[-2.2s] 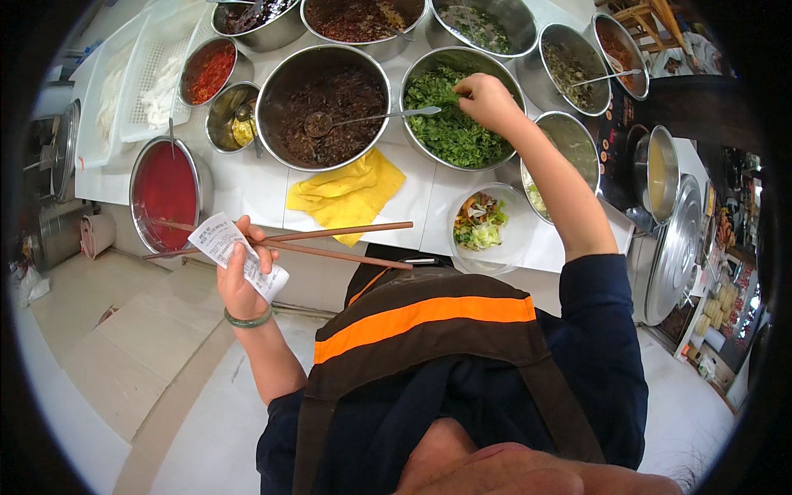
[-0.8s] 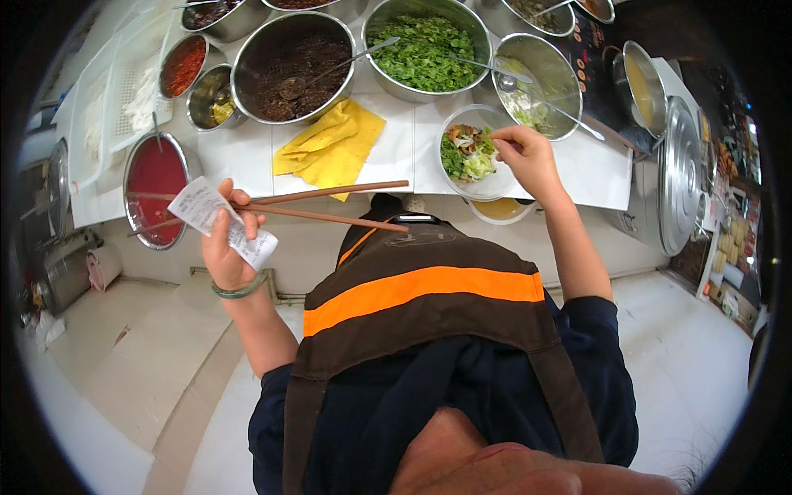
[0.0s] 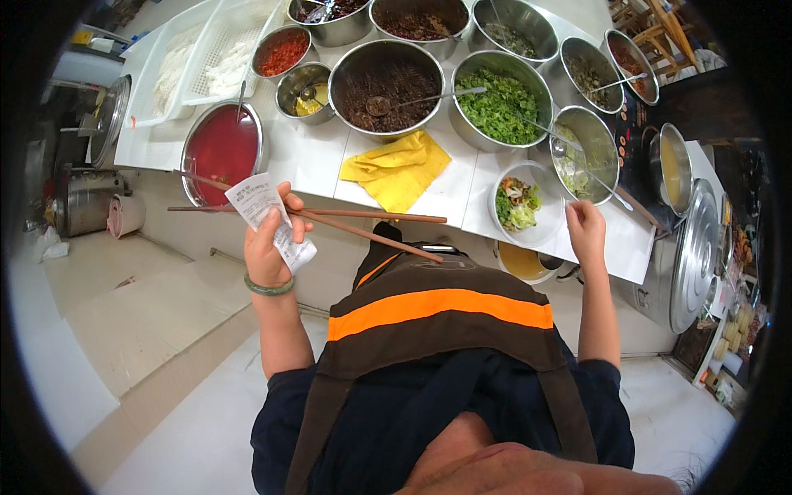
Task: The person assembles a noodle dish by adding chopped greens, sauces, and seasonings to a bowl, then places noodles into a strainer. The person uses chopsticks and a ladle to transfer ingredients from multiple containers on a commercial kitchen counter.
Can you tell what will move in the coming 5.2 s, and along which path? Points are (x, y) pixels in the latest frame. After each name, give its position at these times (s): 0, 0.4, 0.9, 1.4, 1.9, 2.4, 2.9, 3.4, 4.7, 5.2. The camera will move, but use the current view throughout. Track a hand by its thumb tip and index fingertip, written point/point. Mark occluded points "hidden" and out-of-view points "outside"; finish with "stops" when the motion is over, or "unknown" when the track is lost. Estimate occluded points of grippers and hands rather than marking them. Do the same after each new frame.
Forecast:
white paper receipt: (271, 222) (241, 167) (236, 174) (235, 189) (236, 185) (242, 183) (251, 181) (261, 188) (239, 188) (228, 183)
pair of long wooden chopsticks: (307, 214) (276, 166) (268, 170) (265, 183) (268, 180) (276, 180) (292, 179) (305, 187) (270, 182) (256, 176)
perforated steel ladle: (426, 99) (426, 99) (426, 99) (380, 110) (435, 102) (462, 113) (520, 187) (493, 214) (400, 114) (400, 114)
left hand: (274, 212)/(287, 185) (247, 161)/(262, 139) (241, 166)/(255, 144) (240, 180)/(252, 158) (240, 176)/(253, 154) (247, 175)/(261, 151) (255, 173)/(270, 149) (265, 180)/(281, 154) (243, 179)/(254, 159) (231, 175)/(242, 158)
right hand: (566, 208)/(569, 204) (525, 196)/(526, 193) (478, 97)/(477, 93) (389, 124)/(388, 119) (465, 96)/(456, 101) (522, 112)/(509, 113) (589, 210)/(575, 206) (531, 244)/(524, 243) (456, 68)/(470, 59) (453, 15)/(453, 16)

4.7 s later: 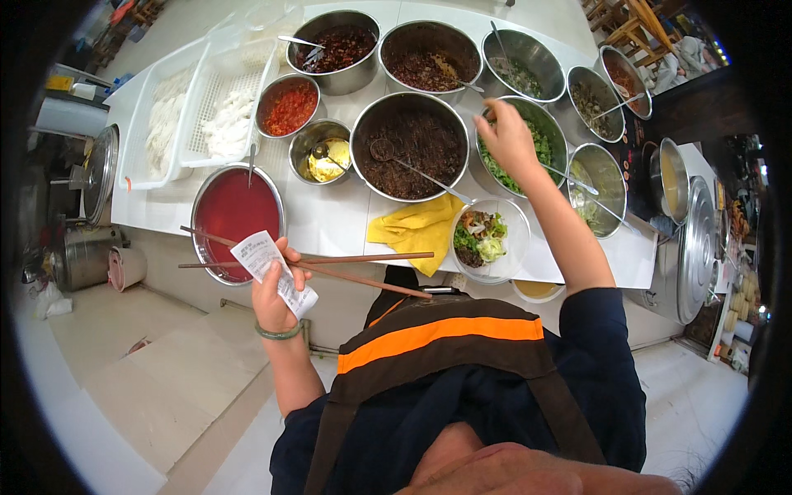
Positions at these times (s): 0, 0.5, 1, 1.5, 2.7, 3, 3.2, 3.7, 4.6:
white paper receipt: (273, 272) (258, 265) (257, 261) (260, 264) (312, 259) (327, 270) (316, 280) (283, 289) (276, 269)
pair of long wooden chopsticks: (306, 264) (287, 255) (286, 252) (290, 255) (354, 254) (371, 264) (359, 273) (315, 276) (308, 261)
thin steel sauce ladle: (462, 83) (453, 62) (428, 72) (470, 76) (553, 265) (566, 251) (576, 219) (461, 68) (483, 69)
left hand: (277, 264)/(284, 239) (260, 256)/(267, 235) (259, 253)/(266, 231) (262, 255)/(269, 232) (316, 252)/(327, 222) (333, 260)/(346, 230) (321, 271)/(333, 240) (285, 279)/(291, 252) (279, 259)/(287, 235)
right hand: (478, 121)/(488, 109) (464, 57)/(462, 57) (439, 82)/(435, 78) (492, 70)/(484, 72) (589, 299)/(583, 297) (600, 283)/(595, 277) (625, 249)/(615, 239) (487, 76)/(479, 70) (526, 66)/(516, 65)

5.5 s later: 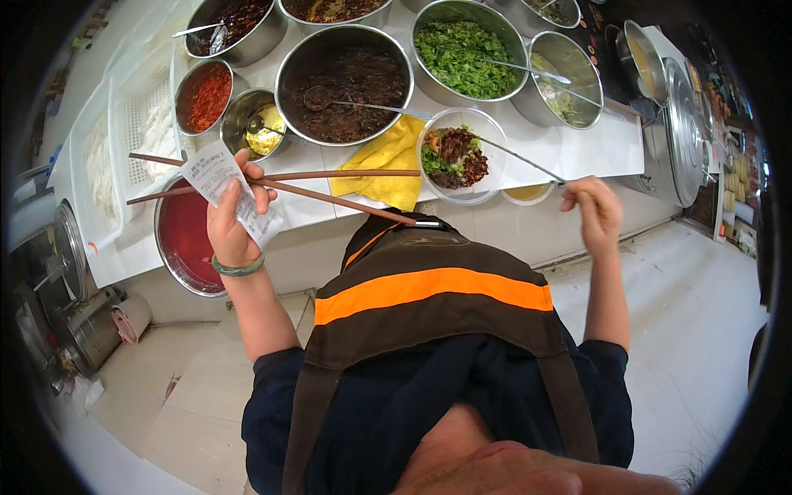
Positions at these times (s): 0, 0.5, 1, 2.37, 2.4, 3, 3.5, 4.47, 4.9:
white paper receipt: (231, 193) (251, 238) (242, 279) (290, 323) (289, 331) (255, 339) (168, 338) (177, 333) (218, 370)
pair of long wooden chopsticks: (272, 182) (288, 221) (271, 255) (315, 299) (314, 306) (275, 315) (185, 311) (190, 311) (226, 345)
clear plastic bowl of toppings: (462, 155) (462, 155) (462, 155) (462, 155) (462, 155) (471, 153) (368, 198) (306, 186) (306, 186)
thin steel sauce ladle: (514, 155) (521, 109) (356, 8) hidden hidden hidden hidden (395, 5) (395, 5)
left hand: (233, 187)/(246, 155) (250, 231)/(254, 199) (238, 272)/(230, 243) (291, 316)/(275, 282) (289, 324)/(273, 291) (252, 334)/(237, 303) (165, 335)/(153, 307) (170, 331)/(163, 311) (213, 364)/(204, 349)
right hand: (587, 188)/(574, 185) (603, 133)/(590, 127) outside (509, 148)/(510, 153) (508, 146)/(512, 151) (506, 153)/(504, 162) (435, 191)/(432, 199) (241, 43)/(245, 34) (189, 33)/(191, 22)

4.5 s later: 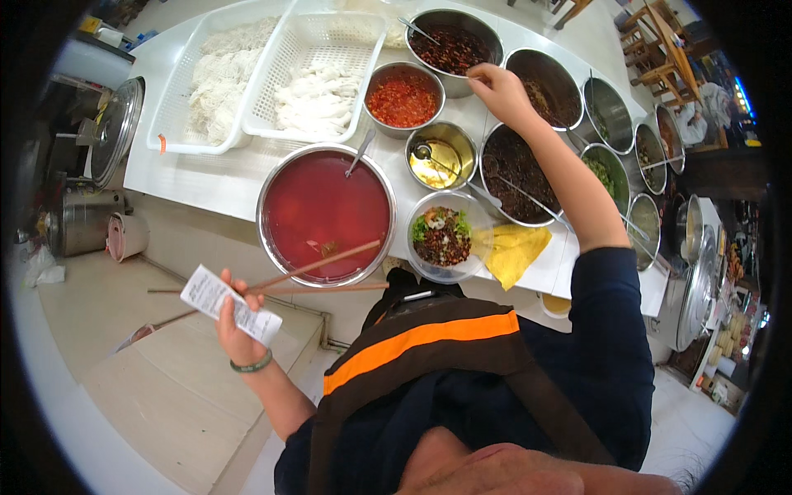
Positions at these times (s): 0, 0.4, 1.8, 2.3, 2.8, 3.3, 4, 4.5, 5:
white paper receipt: (230, 304) (252, 366) (257, 338) (256, 332) (257, 327) (257, 321) (256, 310) stops
pair of long wooden chopsticks: (262, 290) (275, 345) (286, 317) (286, 311) (287, 308) (288, 301) stops
steel chili oil ladle: (423, 33) hidden (501, 36) (505, 38) (492, 35) (475, 77) (508, 231) (534, 140) (479, 63)
left hand: (225, 297)/(224, 270) (250, 358)/(242, 336) (253, 331)/(247, 306) (253, 325)/(246, 298) (253, 320)/(247, 292) (255, 314)/(250, 286) (256, 307)/(253, 276) (256, 304)/(254, 272) unknown
right hand: (470, 81)/(472, 76) (398, 26)/(402, 18) (519, 16)/(516, 26) (541, 19)/(535, 27) (533, 11)/(529, 19) (508, 42)/(503, 48) (541, 224)/(537, 219) (590, 120)/(578, 118) (496, 70)/(492, 63)

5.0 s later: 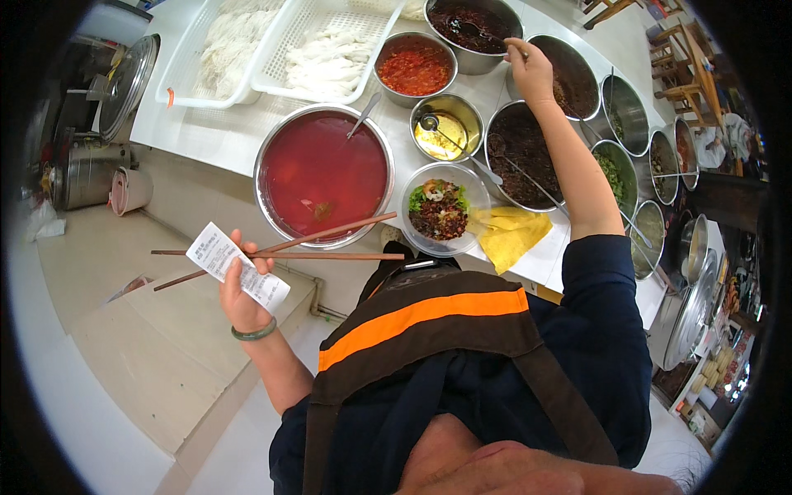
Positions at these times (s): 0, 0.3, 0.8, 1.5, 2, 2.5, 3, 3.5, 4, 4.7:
white paper receipt: (240, 262) (240, 266) (241, 260) (238, 266) (238, 262) (238, 258) (238, 250) (234, 255) (234, 254) (233, 248)
steel chili oil ladle: (493, 38) (505, 48) stops
small shiny steel oil ladle: (462, 148) (462, 148) (463, 149) (469, 147) (504, 135) (517, 163) (496, 205) (523, 164) (472, 126) (518, 142)
right hand: (511, 49)/(508, 42) (509, 78)/(511, 60) (488, 180)/(492, 165) (487, 152)/(485, 147) (543, 142)/(538, 137) (573, 191)/(568, 184) (554, 229)/(551, 226) (589, 163)/(581, 159) (499, 140)/(498, 133) (573, 163)/(566, 157)

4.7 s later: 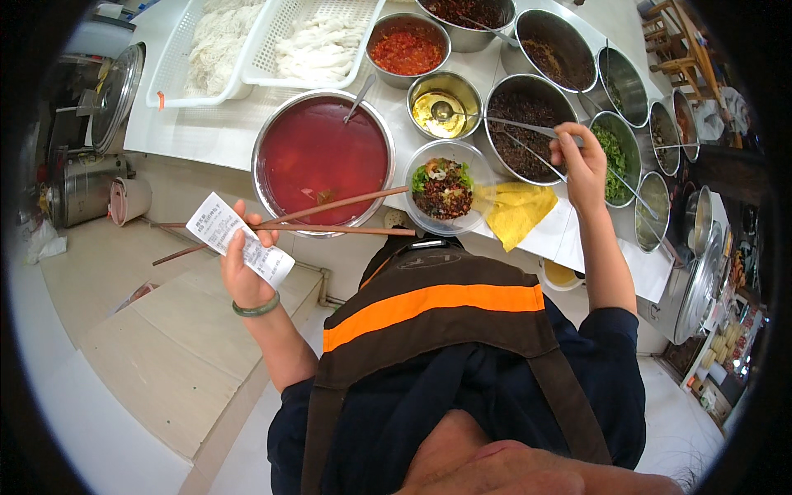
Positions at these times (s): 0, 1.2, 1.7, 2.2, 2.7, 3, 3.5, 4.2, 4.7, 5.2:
white paper receipt: (240, 240) (233, 227) (237, 212) (231, 212) (432, 261) (546, 294) (603, 274) (650, 308) (659, 327) (634, 298)
pair of long wooden chopsticks: (280, 224) (276, 212) (283, 203) (282, 201) (469, 268) (557, 299) (604, 292) (649, 313) (655, 326) (656, 291)
clear plastic bowl of toppings: (448, 187) (448, 187) (454, 186) (478, 217) (636, 309) (648, 301) stops
small shiny steel oil ladle: (507, 121) (473, 128) (473, 128) (473, 128) hidden hidden hidden hidden hidden hidden
left hand: (239, 234)/(242, 204) (232, 220)/(234, 188) (238, 204)/(246, 172) (232, 200)/(239, 166) (442, 255)/(455, 212) (556, 297)/(563, 263) (609, 277)/(616, 257) (655, 309)/(656, 288) (665, 325)/(666, 309) (640, 300)/(640, 283)
right hand: (563, 138)/(556, 133) (516, 160)/(527, 140) (491, 199)/(492, 203) (510, 236)/(502, 240) (623, 322)/(619, 323) (638, 308)/(632, 306) (613, 335)/(606, 334) (653, 325)/(659, 315) (643, 351)/(642, 340) (629, 342)/(635, 331)

